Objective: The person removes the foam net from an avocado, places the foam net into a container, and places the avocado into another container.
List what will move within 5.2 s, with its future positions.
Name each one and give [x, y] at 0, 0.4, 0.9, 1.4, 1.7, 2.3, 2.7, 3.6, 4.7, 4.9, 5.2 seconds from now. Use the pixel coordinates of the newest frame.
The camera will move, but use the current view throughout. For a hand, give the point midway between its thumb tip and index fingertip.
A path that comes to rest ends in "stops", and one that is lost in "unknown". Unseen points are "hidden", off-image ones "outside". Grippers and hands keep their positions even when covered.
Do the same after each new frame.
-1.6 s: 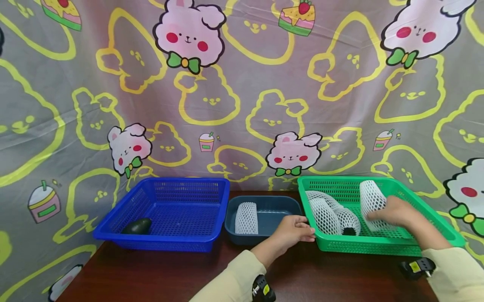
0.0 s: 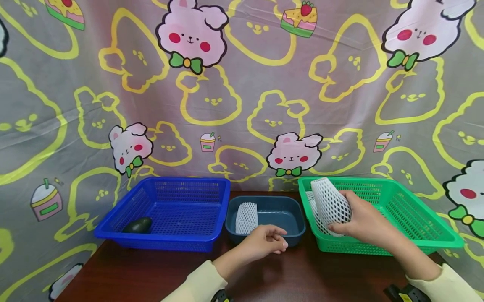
dark green avocado: [334, 211] [322, 216] [304, 231] [288, 247] [278, 257] [267, 271] [265, 271] [265, 269] stops
white foam net: [330, 206] [317, 212] [299, 227] [283, 244] [274, 254] [263, 269] [260, 270] [261, 268] [265, 267] stops
left hand: [287, 241] [274, 247] [258, 251] [246, 256] [241, 258] [236, 261] [238, 262] [244, 266] [250, 271] stops
right hand: [331, 211] [317, 218] [302, 233] [288, 250] [280, 261] [270, 275] [268, 274] [266, 270] [275, 269] stops

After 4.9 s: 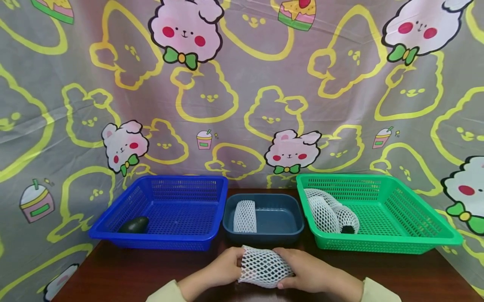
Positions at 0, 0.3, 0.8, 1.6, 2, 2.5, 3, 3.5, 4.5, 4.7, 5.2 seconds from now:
dark green avocado: [265, 267] [266, 267] [262, 268] [248, 265] [247, 266] [246, 267] [243, 266] [239, 267] [226, 258] stops
white foam net: [264, 267] [264, 267] [264, 269] [262, 266] [262, 266] [259, 268] [259, 268] [259, 268] [273, 243] [274, 232] [269, 205]
left hand: [247, 272] [245, 272] [249, 272] [240, 264] [239, 265] [240, 265] [242, 266] [242, 266] [225, 257] stops
right hand: [272, 269] [273, 270] [275, 272] [279, 269] [273, 268] [263, 268] [263, 270] [265, 270] [280, 243] [279, 232] [273, 204]

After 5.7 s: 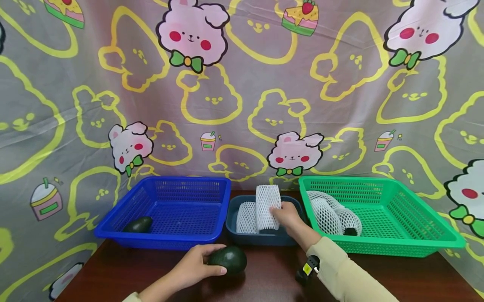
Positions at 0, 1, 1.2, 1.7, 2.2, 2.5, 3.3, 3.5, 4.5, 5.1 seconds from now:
dark green avocado: [227, 259] [225, 259] [225, 259] [224, 259] [224, 260] [224, 260] [217, 250] [213, 243] [180, 204] [170, 206]
white foam net: [268, 207] [262, 216] [262, 216] [262, 215] [264, 215] [266, 215] stops
left hand: [226, 259] [224, 257] [224, 258] [224, 258] [223, 259] [223, 259] [215, 248] [211, 240] [178, 203] [168, 206]
right hand: [272, 210] [271, 220] [271, 220] [273, 218] [277, 215] [278, 211] [250, 209] [243, 212] [217, 228] [215, 227]

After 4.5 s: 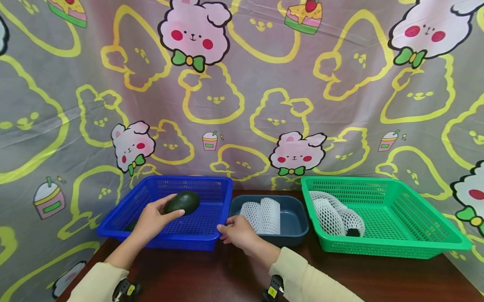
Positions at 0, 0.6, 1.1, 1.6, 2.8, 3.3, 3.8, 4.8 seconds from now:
dark green avocado: [181, 204] [172, 205] [165, 216] [165, 221] hidden hidden [166, 227] [163, 228]
left hand: [180, 203] [170, 205] [164, 215] [163, 221] unknown
right hand: [218, 228] [217, 227] [218, 229] [217, 228] [218, 228] [218, 228] [218, 227] [246, 217]

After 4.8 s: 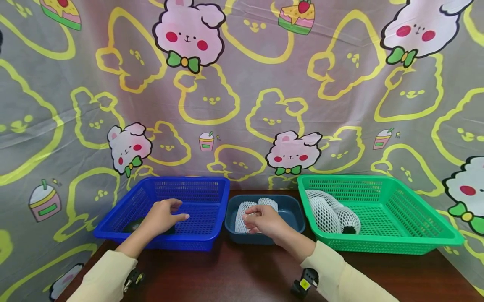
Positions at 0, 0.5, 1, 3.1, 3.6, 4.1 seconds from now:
left hand: [184, 211] [207, 209] [231, 208] [313, 226] stops
right hand: [243, 216] [272, 206] [299, 201] [351, 208] [344, 209] unknown

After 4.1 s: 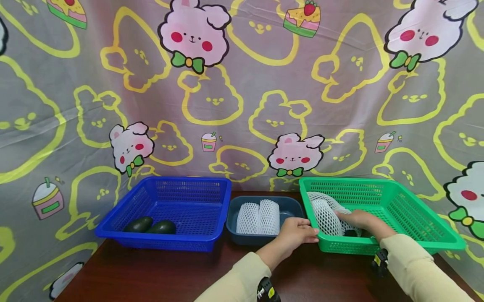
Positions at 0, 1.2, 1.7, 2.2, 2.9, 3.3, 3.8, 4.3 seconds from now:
avocado in white foam net: hidden hidden hidden hidden [344, 196] [331, 201] [319, 212] [301, 224]
left hand: [317, 228] [317, 229] [317, 229] [317, 229] [312, 231] [304, 237] [284, 245] [267, 248]

